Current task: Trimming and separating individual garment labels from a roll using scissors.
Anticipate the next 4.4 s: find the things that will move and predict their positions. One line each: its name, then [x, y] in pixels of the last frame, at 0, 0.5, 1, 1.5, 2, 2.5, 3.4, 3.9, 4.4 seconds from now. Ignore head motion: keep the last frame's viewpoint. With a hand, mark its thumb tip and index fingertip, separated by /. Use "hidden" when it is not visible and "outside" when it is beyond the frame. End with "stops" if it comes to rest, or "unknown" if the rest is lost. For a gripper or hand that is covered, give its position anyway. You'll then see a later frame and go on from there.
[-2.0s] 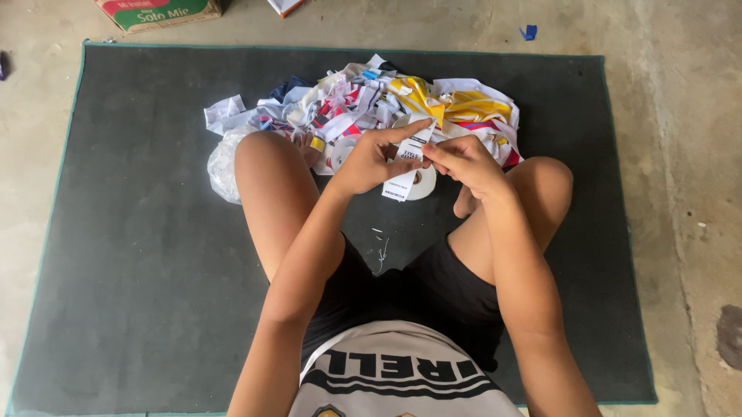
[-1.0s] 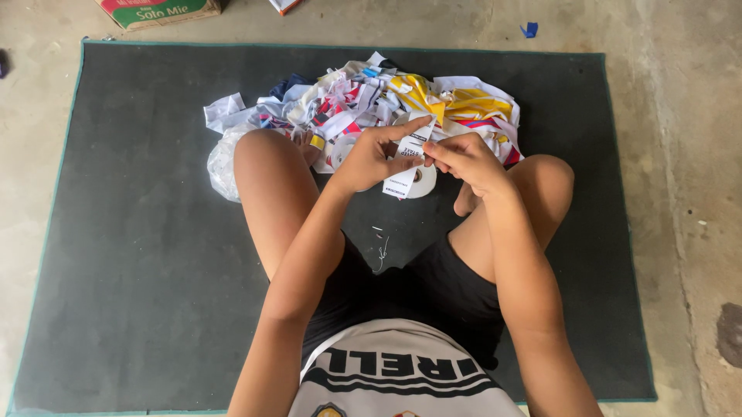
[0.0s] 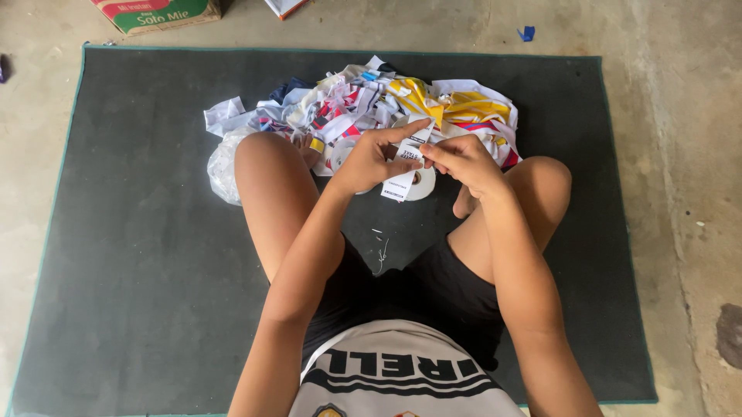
red and green thread snips: hidden hidden hidden [447, 138] [454, 125] [489, 116] [475, 125] [469, 129] [467, 122]
white printed label strip: [422, 132] [423, 135] [423, 136] [412, 126] [422, 119] [440, 119] [430, 124] [423, 116] [420, 112]
left hand: [422, 164]/[431, 118] [423, 167]/[431, 122] [423, 169]/[433, 125] [414, 161]/[419, 111] [415, 154]/[406, 96] [356, 142]/[355, 136] [345, 164]/[342, 163] [352, 167]/[352, 165] [349, 163]/[344, 155]
right hand: [424, 145]/[425, 163] [425, 148]/[427, 165] [422, 148]/[432, 169] [441, 132]/[439, 154] [451, 120]/[444, 139] [491, 109]/[464, 104] [477, 118]/[449, 115] [474, 125]/[447, 134] [472, 122]/[437, 118]

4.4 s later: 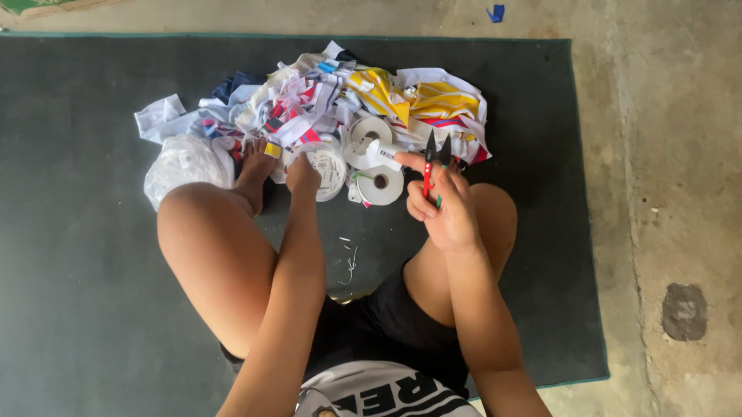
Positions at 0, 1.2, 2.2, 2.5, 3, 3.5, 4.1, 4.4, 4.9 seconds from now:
red and green thread snips: [435, 166] [401, 163] [453, 131] [441, 144] [435, 155] [425, 152] [428, 123] [424, 130] [412, 136]
white printed label strip: [383, 154] [360, 96] [354, 100] [366, 107] [388, 130] [372, 136] [386, 124] [381, 127] [388, 134]
white garment label: hidden [360, 150] [357, 148] [366, 150] [379, 175] [367, 181] [389, 175] stops
left hand: [312, 170]/[306, 161] [358, 110]/[358, 65] [361, 124]/[364, 96] [371, 134]/[377, 101] [390, 166]/[396, 118] [378, 172]/[381, 127] [394, 160]/[389, 111] [390, 164]/[385, 115] [394, 165]/[395, 123]
right hand: [441, 170]/[403, 157] [394, 177]/[402, 200] [464, 130]/[439, 114] [459, 129]/[417, 146] [455, 128]/[423, 165] [444, 131]/[423, 166] [447, 107]/[434, 128] [442, 109]/[431, 132] [430, 116]/[424, 143]

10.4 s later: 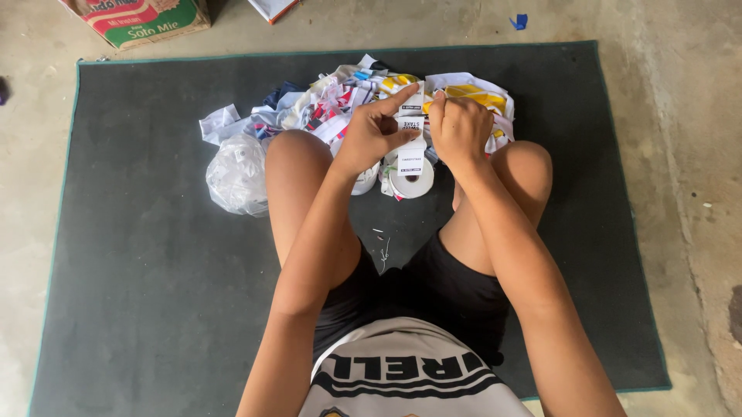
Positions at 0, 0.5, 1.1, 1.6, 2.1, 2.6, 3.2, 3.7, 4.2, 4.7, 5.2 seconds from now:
red and green thread snips: [425, 116] [422, 117] [452, 95] [506, 82] [521, 102] [522, 111] [488, 94] [439, 115] [434, 127] [435, 141] [432, 147]
white printed label strip: [410, 100] [412, 99] [417, 98] [455, 105] [469, 117] [460, 116] [444, 112] [407, 100] [398, 109] [398, 111] [386, 136]
white garment label: [410, 146] [411, 147] [413, 149] [403, 129] hidden hidden hidden hidden hidden hidden hidden
left hand: [416, 135]/[415, 88] [416, 135]/[416, 88] [420, 138]/[421, 87] [400, 110]/[389, 90] [345, 163]/[344, 170] [342, 168]/[325, 163] [410, 81]/[405, 82] [387, 95]/[381, 62] [399, 111]/[373, 60] [394, 98]/[355, 45] [388, 95]/[362, 49]
right hand: [439, 92]/[442, 120] [436, 93]/[441, 118] [432, 99]/[434, 109] [474, 78]/[478, 85] [491, 95]/[496, 100] [488, 105]/[492, 108] [458, 93]/[461, 97] [415, 127]/[426, 129] [405, 136]/[423, 141] [414, 158]/[431, 155] [415, 164]/[422, 160]

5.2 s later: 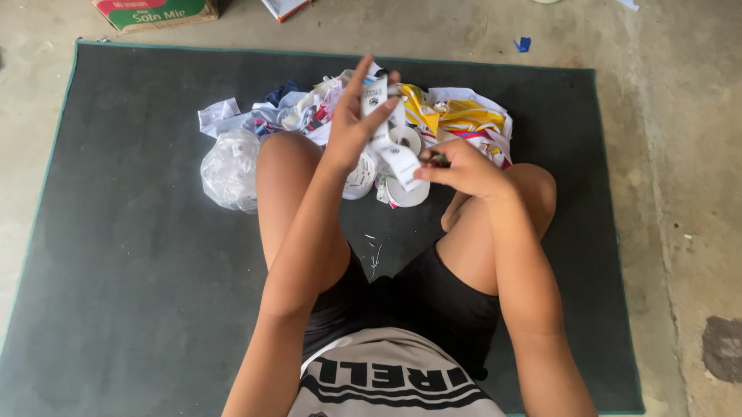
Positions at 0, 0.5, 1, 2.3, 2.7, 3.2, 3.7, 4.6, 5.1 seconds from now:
red and green thread snips: [432, 160] [457, 134] [458, 135] [443, 134] [431, 132] stops
white printed label strip: [388, 145] [417, 125] [424, 130] [421, 134] [412, 136] [415, 138] [416, 145] stops
left hand: [394, 104]/[372, 56] [410, 117]/[404, 80] [412, 117]/[410, 85] [426, 141]/[433, 106] [424, 144]/[435, 112] [431, 141]/[443, 110] [427, 146]/[437, 111] [422, 144]/[428, 112] [420, 144]/[426, 111]
right hand: [414, 175]/[422, 171] [432, 142]/[448, 147] [431, 145]/[441, 150] [455, 112]/[446, 145] [442, 109]/[440, 142] [448, 110]/[442, 144] [447, 110]/[446, 144] stops

